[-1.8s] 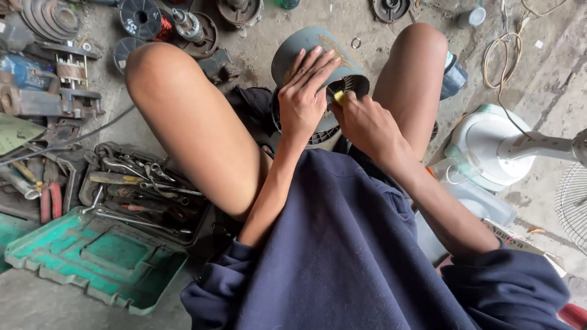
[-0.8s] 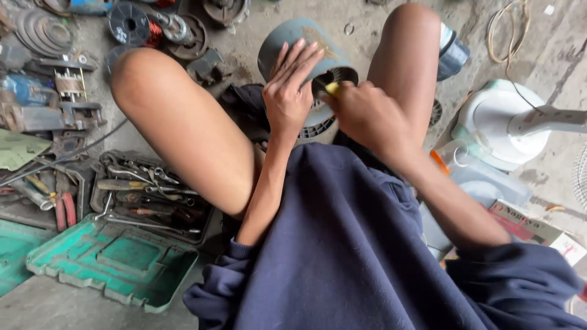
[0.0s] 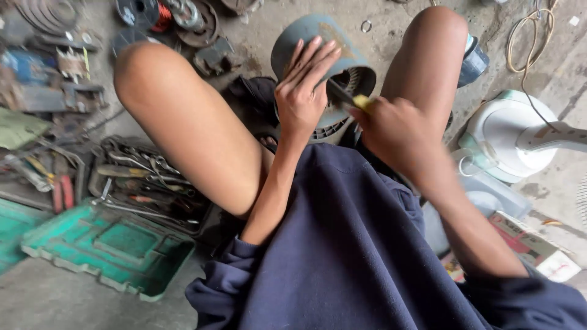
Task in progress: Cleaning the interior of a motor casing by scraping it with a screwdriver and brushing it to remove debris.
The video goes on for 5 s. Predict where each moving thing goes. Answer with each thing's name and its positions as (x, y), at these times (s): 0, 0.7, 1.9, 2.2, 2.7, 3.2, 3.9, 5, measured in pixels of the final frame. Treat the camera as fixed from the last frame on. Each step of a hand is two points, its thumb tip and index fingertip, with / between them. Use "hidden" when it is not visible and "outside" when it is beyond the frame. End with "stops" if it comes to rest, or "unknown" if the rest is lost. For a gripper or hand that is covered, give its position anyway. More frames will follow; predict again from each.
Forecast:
blue-grey cylindrical motor casing: (323, 64) (317, 68) (312, 72) (319, 73) (318, 82) (323, 71) (313, 69) (320, 74)
wire brush with yellow handle: (355, 100) (388, 134) (381, 65) (385, 59) (330, 38) (367, 40) (396, 60) (388, 58)
left hand: (327, 69)/(340, 47) (339, 75)/(348, 62) (298, 81)/(297, 54) (288, 81)/(294, 53) (289, 107)/(286, 111) (289, 75)/(286, 68) (295, 80)/(296, 61) (306, 67)/(309, 41)
right hand: (365, 117)/(374, 121) (389, 148)/(405, 160) (342, 88)/(363, 83) (350, 83)/(371, 74) (337, 60)/(350, 35) (356, 51)/(375, 47) (356, 71)/(375, 73) (361, 78)/(375, 70)

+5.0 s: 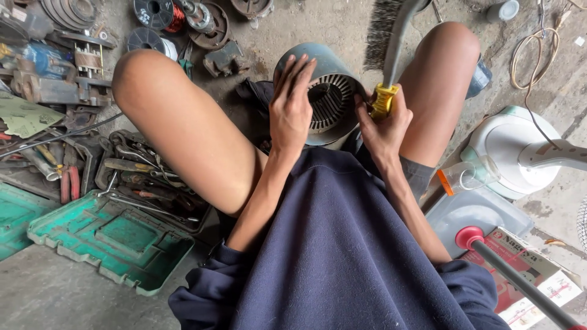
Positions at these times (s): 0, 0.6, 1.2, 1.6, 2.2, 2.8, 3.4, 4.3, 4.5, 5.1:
blue-grey cylindrical motor casing: (321, 93) (316, 75) (319, 74) (319, 77) (313, 73) (323, 73) (322, 73) (321, 70) (319, 68) (322, 76)
wire brush with yellow handle: (388, 81) (356, 65) (363, 52) (422, 165) (334, 89) (336, 87) (372, 126) (346, 97) (332, 94) (342, 99)
left hand: (308, 85)/(311, 61) (290, 93)/(288, 68) (304, 70)/(313, 41) (312, 64)/(313, 39) (319, 69)/(324, 48) (324, 71)/(332, 49) (313, 70)/(322, 44) (312, 63)/(314, 40) (316, 59)/(320, 36) (323, 69)/(329, 47)
right hand: (360, 99)/(374, 92) (357, 81)/(363, 66) (355, 74)/(372, 66) (420, 173)/(432, 184) (343, 99)/(356, 100) (347, 104)/(359, 104) (376, 142)/(401, 137) (347, 104)/(363, 111) (351, 103)/(357, 108) (348, 110)/(363, 112)

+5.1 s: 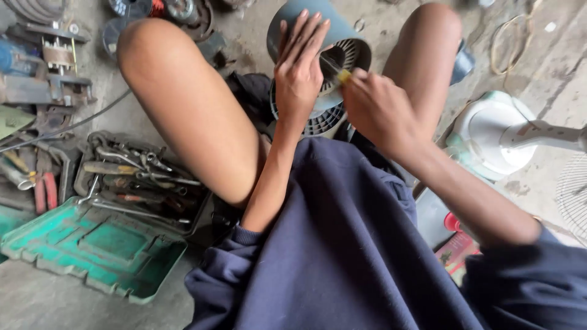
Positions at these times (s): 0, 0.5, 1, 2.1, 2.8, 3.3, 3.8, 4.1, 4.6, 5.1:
wire brush with yellow handle: (341, 75) (342, 57) (355, 75) (351, 67) (350, 66) (378, 86) (381, 73) (371, 65) (350, 54) (354, 65)
left hand: (319, 46)/(329, 19) (321, 39)/(331, 10) (324, 43)/(327, 16) (309, 34)/(312, 19) (313, 36)/(314, 15) (316, 35)/(317, 5) (310, 38)/(318, 5) (304, 38)/(311, 5) (307, 31)/(311, 6) (313, 33)/(320, 8)
right hand: (348, 86)/(363, 88) (355, 71)/(366, 74) (354, 85)/(370, 92) (363, 72)/(376, 76) (363, 74)/(373, 80) (384, 102)/(393, 86) (393, 89)/(398, 74) (389, 75)/(391, 72) (379, 57)/(367, 75) (383, 66)/(372, 91)

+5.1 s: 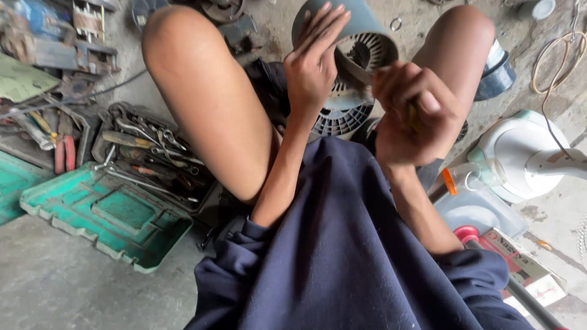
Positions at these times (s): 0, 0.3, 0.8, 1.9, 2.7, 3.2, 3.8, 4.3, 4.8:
blue-grey cylindrical motor casing: (345, 50) (341, 49) (338, 49) (337, 58) (339, 51) (336, 50) (337, 53) (334, 45) (340, 48)
wire brush with yellow handle: (372, 81) (367, 80) (352, 69) (344, 71) (346, 55) (349, 62) (341, 75) (347, 84) (352, 67)
right hand: (404, 86)/(388, 110) (394, 91)/(380, 105) (385, 95)/(375, 113) (372, 96)/(367, 114) (375, 76)/(365, 91) (380, 80)/(369, 94) (370, 96)/(361, 111) (370, 100)/(359, 116) (398, 104)/(372, 114)

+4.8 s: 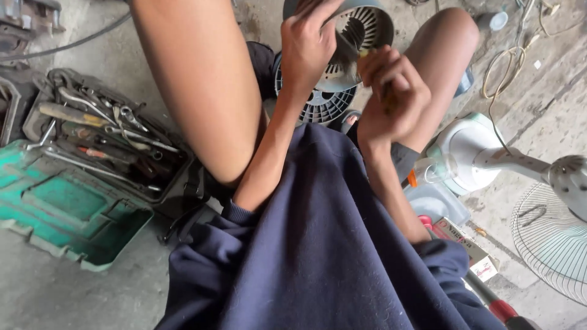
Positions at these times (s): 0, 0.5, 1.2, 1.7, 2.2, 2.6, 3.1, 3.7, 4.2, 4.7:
wire brush with yellow handle: (361, 55) (402, 82) (358, 54) (352, 45) (379, 72) (396, 89) (375, 80) (365, 68) (367, 52) (361, 59)
left hand: (334, 23)/outside (331, 21)/outside (338, 21)/outside (340, 29)/(352, 1) (343, 26)/outside (346, 34)/(360, 5) (343, 35)/(355, 9) (348, 29)/(364, 11) (350, 22)/(367, 4) (338, 23)/(356, 3)
right hand: (405, 96)/(375, 106) (477, 115)/(438, 114) (388, 90)/(380, 99) (374, 64)/(368, 60) (395, 93)/(408, 93) (394, 99)/(415, 115) (378, 87)/(398, 97) (367, 85)/(380, 85) (366, 76)/(376, 74) (372, 82)/(373, 78)

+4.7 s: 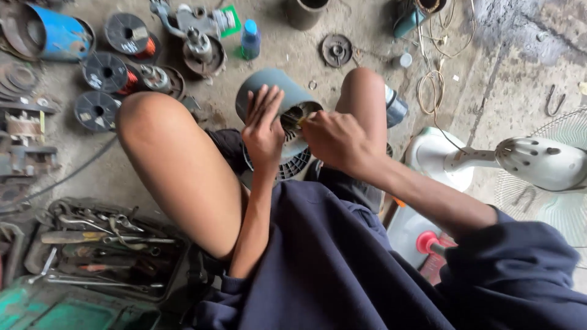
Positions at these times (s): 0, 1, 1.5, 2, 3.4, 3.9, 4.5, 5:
wire brush with yellow handle: (305, 120) (299, 127) (284, 122) (301, 126) (295, 121) stops
left hand: (277, 103)/(284, 89) (275, 103)/(282, 89) (274, 101)/(283, 88) (272, 103)/(276, 87) (275, 95)/(271, 89) (292, 92)/(286, 67) (285, 94)/(289, 78) (285, 98)/(287, 82)
right hand: (319, 135)/(319, 131) (307, 140)/(315, 131) (300, 135)/(306, 127) (301, 139)/(316, 139) (297, 133)/(313, 128) stops

